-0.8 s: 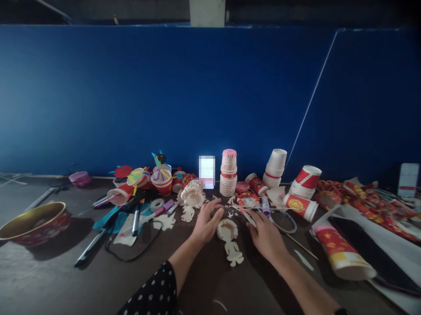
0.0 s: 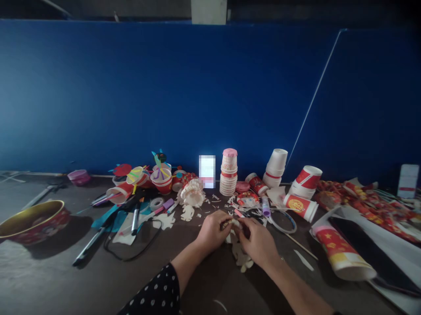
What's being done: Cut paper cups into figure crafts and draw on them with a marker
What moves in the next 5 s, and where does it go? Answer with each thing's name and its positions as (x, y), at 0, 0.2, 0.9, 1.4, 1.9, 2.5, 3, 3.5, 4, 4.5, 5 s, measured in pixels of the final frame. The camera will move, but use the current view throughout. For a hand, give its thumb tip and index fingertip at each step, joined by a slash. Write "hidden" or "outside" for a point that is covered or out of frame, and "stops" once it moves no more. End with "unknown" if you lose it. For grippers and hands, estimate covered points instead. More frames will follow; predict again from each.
white cut-paper cup figure: (237, 242) (239, 243) (239, 246) (238, 241) (242, 230) (236, 225) stops
left hand: (230, 224)/(236, 221) (232, 226)/(239, 221) (234, 225)/(239, 222) (230, 221)/(235, 217) (228, 214)/(227, 206) (228, 221)/(227, 209) (234, 227)/(230, 207) (233, 224)/(232, 211) (231, 221)/(230, 210) (234, 223)/(232, 211) (235, 223)/(232, 210)
right hand: (239, 227)/(237, 221) (240, 227)/(237, 224) (240, 225)/(236, 224) (242, 220)/(241, 217) (245, 219)/(246, 219) (244, 219)/(245, 217) (243, 220)/(244, 218) (244, 219)/(243, 212) (245, 220)/(245, 210) (245, 221)/(244, 216) (245, 224)/(246, 213)

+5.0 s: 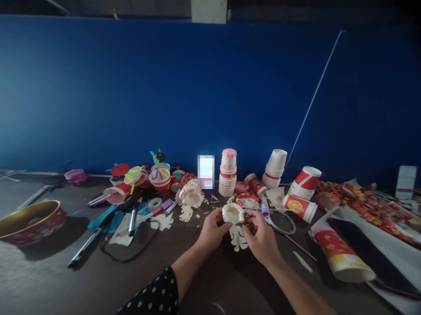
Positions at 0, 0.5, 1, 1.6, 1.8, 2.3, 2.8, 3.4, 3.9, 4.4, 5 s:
left hand: (234, 224)/(231, 211) (238, 231)/(235, 212) (233, 226)/(231, 210) (234, 225)/(233, 214) (233, 225)/(232, 213) (232, 224)/(231, 216) (235, 226)/(232, 210) (231, 227)/(228, 209) (235, 229)/(231, 211) (233, 228)/(231, 213) (232, 227)/(230, 213)
right hand: (244, 225)/(245, 214) (242, 225)/(242, 216) (240, 225)/(238, 217) (239, 224)/(238, 220) (238, 226)/(236, 219) (238, 226)/(237, 219) (241, 221)/(239, 223) (239, 224)/(238, 219) (239, 224)/(238, 228) (238, 225)/(239, 231) (238, 225)/(239, 233)

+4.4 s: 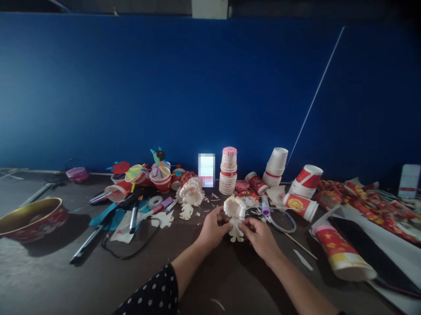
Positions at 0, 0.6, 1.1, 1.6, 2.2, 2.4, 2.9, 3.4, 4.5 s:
white cut-paper cup figure: (236, 218) (233, 216) (215, 201) (196, 199) (195, 201) (194, 201) (194, 202) (190, 201) (193, 205)
left hand: (233, 226)/(231, 211) (232, 225)/(230, 212) (211, 210)/(210, 200) (193, 207)/(187, 194) (190, 209)/(183, 199) (192, 208)/(183, 199) (200, 209)/(178, 193) (194, 203)/(179, 191) (205, 206)/(179, 188)
right hand: (239, 223)/(239, 229) (238, 223)/(239, 232) (239, 223)/(240, 231) (238, 224)/(238, 231) (238, 224)/(238, 231) (238, 224)/(238, 231) (238, 225)/(238, 231) (238, 225)/(238, 232) (239, 223)/(235, 217)

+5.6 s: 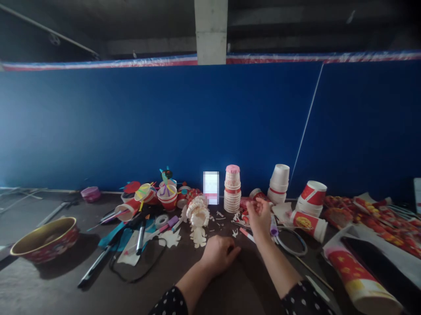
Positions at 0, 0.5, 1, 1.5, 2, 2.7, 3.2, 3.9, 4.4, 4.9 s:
white paper cup with pink print: (232, 176) (232, 176) (232, 176) (233, 177) (232, 177) (232, 178) (244, 161) (236, 218) (236, 225) (236, 226)
pink cup lid: (233, 168) (233, 168) (233, 168) (233, 169) (233, 169) (233, 169) (246, 153) (236, 209) (242, 218) (243, 218)
left hand: (238, 248)/(234, 251) (237, 249)/(236, 250) (237, 248)/(236, 250) (236, 248)/(237, 249) (236, 248)/(237, 249) (235, 248)/(237, 248) (239, 246)/(238, 246) (241, 247)/(227, 213) (235, 241)/(230, 216) (234, 243)/(232, 217)
right hand: (249, 201)/(255, 197) (228, 185)/(241, 172) (228, 186)/(234, 180) (228, 187)/(234, 178) (228, 187)/(233, 177) (226, 187)/(235, 177) (236, 169)/(246, 163) (233, 231)/(238, 214) (236, 228)/(246, 203) (241, 223)/(242, 209)

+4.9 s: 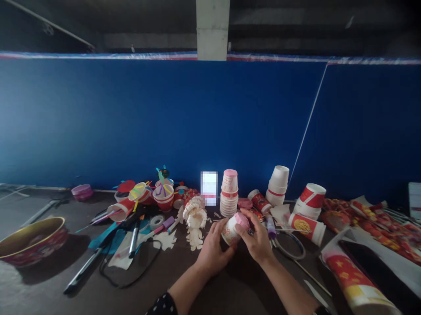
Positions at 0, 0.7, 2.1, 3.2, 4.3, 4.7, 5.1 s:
white paper cup with pink print: (234, 229) (235, 231) (237, 233) (235, 230) (238, 237) (236, 237) (227, 240)
pink cup lid: (242, 220) (262, 210) (245, 202) stops
left hand: (232, 246)/(230, 219) (231, 245)/(229, 221) (233, 248)/(231, 223) (232, 244)/(226, 223) (238, 243)/(238, 228) (232, 235)/(240, 227) (228, 238)/(230, 227)
right hand: (239, 225)/(241, 211) (269, 208)/(266, 210) (244, 205)/(245, 207) (250, 224)/(246, 221) (247, 233)/(247, 220) (247, 234)/(244, 216) (243, 238)/(240, 223)

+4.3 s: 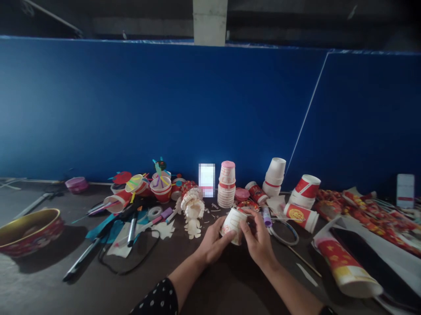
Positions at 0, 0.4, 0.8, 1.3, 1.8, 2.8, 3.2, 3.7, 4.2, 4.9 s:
white paper cup with pink print: (234, 226) (233, 226) (224, 229) (219, 222) (215, 223) (213, 223) (214, 222) (216, 221) (221, 224) (221, 225)
black-handled scissors: (253, 224) (253, 224) (253, 224) (253, 224) (253, 224) (255, 226) (250, 229) (242, 233) (246, 229) (246, 230)
left hand: (235, 232)/(234, 217) (229, 224)/(236, 217) (225, 226)/(227, 216) (212, 210)/(222, 214) (211, 212)/(220, 215) (208, 213)/(217, 214) (206, 210)/(219, 211) (209, 209)/(220, 211) (214, 212)/(222, 207) (216, 214)/(221, 205)
right hand: (243, 222)/(244, 210) (243, 223)/(241, 206) (240, 226)/(236, 212) (259, 226)/(255, 222) (260, 229)/(256, 228) (261, 233)/(261, 227) (242, 221)/(242, 232) (229, 236)/(231, 242) (234, 233)/(236, 236) (233, 233)/(236, 235)

